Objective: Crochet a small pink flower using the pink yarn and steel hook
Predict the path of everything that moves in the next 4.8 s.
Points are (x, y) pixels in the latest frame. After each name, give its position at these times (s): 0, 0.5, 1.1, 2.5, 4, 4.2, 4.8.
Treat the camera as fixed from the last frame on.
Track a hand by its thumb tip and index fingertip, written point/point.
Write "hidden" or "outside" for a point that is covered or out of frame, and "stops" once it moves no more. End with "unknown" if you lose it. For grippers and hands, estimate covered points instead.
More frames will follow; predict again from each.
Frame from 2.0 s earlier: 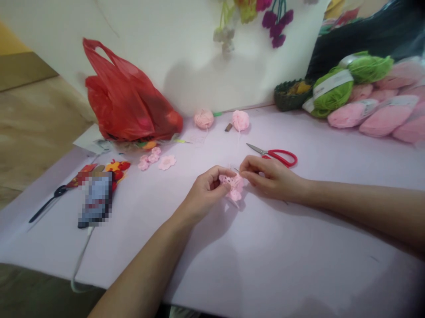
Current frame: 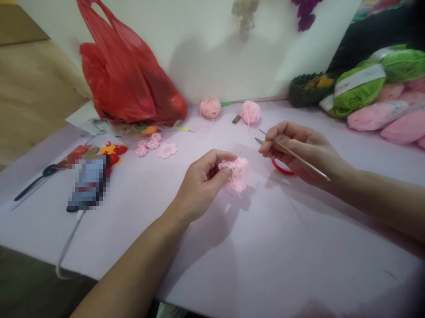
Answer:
pink crochet flower in progress: (235, 173) (237, 172) (240, 180) (246, 176) stops
long steel crochet hook: (291, 153) (309, 148) (307, 166) (310, 154) (283, 179) (283, 180) (341, 174)
left hand: (232, 169)/(236, 161) (234, 170)/(236, 158) (239, 172)/(243, 163) (238, 176)/(243, 156) (238, 173)/(243, 166) stops
right hand: (273, 143)/(270, 141) (281, 134)/(275, 152) (273, 156)/(277, 180) (279, 142)/(265, 140) (258, 169)/(249, 180) (258, 171)/(242, 177) (275, 146)/(268, 151)

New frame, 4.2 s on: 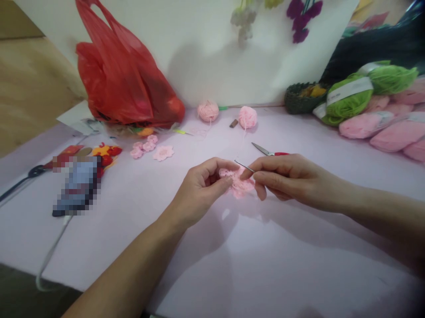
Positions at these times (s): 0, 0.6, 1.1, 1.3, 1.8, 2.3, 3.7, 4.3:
pink crochet flower in progress: (240, 181) (240, 180) (239, 183) (239, 182) (240, 184) (240, 186) (240, 190) (239, 190)
long steel crochet hook: (279, 185) (334, 182) (317, 171) (306, 174) (300, 171) (301, 170) (295, 173) (299, 172)
right hand: (254, 176)/(239, 182) (271, 153)/(264, 157) (265, 160)/(263, 176) (258, 169)/(260, 180) (255, 168)/(254, 183) (255, 167)/(255, 184) (253, 172)/(254, 187) (253, 171)/(255, 187)

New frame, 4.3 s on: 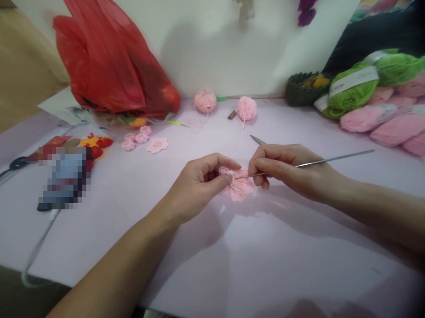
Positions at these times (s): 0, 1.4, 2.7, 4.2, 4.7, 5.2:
long steel crochet hook: (302, 165) (283, 162) (286, 163) (288, 163) (287, 163) (284, 167)
right hand: (253, 163)/(254, 180) (252, 161)/(252, 175) (255, 162)/(251, 172) (255, 165)/(254, 173) (256, 164)/(255, 172) (254, 171)/(253, 177)

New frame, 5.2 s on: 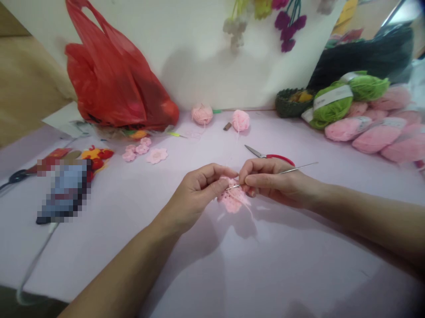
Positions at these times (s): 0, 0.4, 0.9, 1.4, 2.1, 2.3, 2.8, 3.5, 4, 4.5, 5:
pink crochet flower in progress: (232, 194) (234, 192) (232, 182) (233, 178) (234, 175) (233, 176) (232, 177) (234, 178) (235, 181) (238, 186) (235, 189)
left hand: (231, 181)/(237, 178) (228, 179)/(235, 176) (224, 187)/(235, 168) (231, 187)/(236, 189) (229, 187)/(235, 187) (226, 185)/(231, 188) (218, 179)/(219, 182) (223, 182)/(231, 187) (226, 183)/(231, 179) (235, 185)/(232, 183) (234, 188)/(228, 186)
right hand: (246, 180)/(246, 185) (245, 172)/(255, 191) (244, 168)/(252, 186) (244, 167)/(251, 185) (245, 166)/(251, 184) (244, 166)/(250, 183) (245, 167)/(250, 184) (244, 168)/(250, 184) (246, 169)/(252, 186) (247, 169)/(253, 188) (247, 173)/(254, 190)

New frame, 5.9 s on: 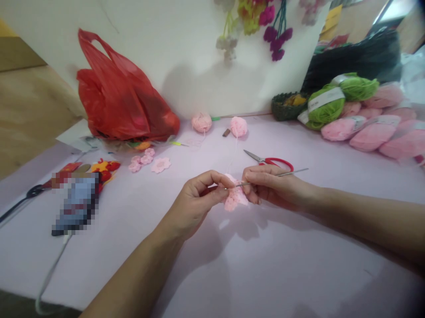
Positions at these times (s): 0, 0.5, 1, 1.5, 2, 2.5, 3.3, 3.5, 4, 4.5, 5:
pink crochet flower in progress: (234, 193) (233, 195) (230, 207) (228, 213) (225, 214) (219, 207) (235, 199) (238, 199) (235, 191) (240, 191) (241, 196)
long steel crochet hook: (268, 178) (271, 178) (286, 188) (299, 201) (300, 198) (301, 196) (279, 201) (282, 201) (281, 180) (276, 178) (277, 179)
left hand: (233, 190)/(231, 192) (231, 189)/(231, 189) (231, 200)/(231, 200) (230, 204)/(231, 204) (228, 204)/(231, 204) (220, 194)/(226, 194) (233, 192)/(236, 186) (233, 191)/(235, 186) (229, 187)/(229, 181) (234, 187)/(231, 181) (239, 196)/(235, 194)
right hand: (245, 176)/(250, 194) (247, 178)/(253, 194) (253, 195)/(259, 203) (258, 208)/(256, 213) (261, 206)/(251, 209) (261, 205)/(248, 209) (243, 194)/(245, 195) (249, 190)/(254, 195) (247, 175)/(249, 180) (246, 187)/(245, 184) (245, 180)/(245, 176)

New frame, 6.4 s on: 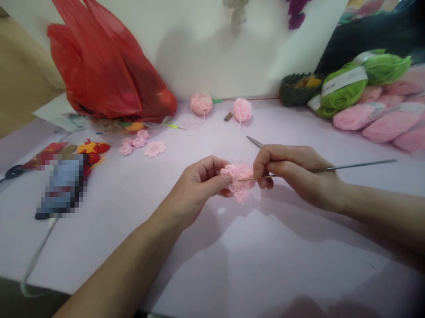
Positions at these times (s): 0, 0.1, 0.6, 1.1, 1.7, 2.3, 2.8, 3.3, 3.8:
long steel crochet hook: (313, 170) (312, 170) (299, 161) (307, 157) (306, 160) (309, 160) (304, 164) (300, 160) (283, 162)
right hand: (267, 168)/(261, 182) (266, 168)/(260, 182) (264, 166)/(258, 177) (270, 163)/(264, 174) (269, 165)/(262, 177) (269, 163)/(263, 174) (264, 169)/(258, 178) (265, 167)/(260, 177) (259, 165)/(258, 171)

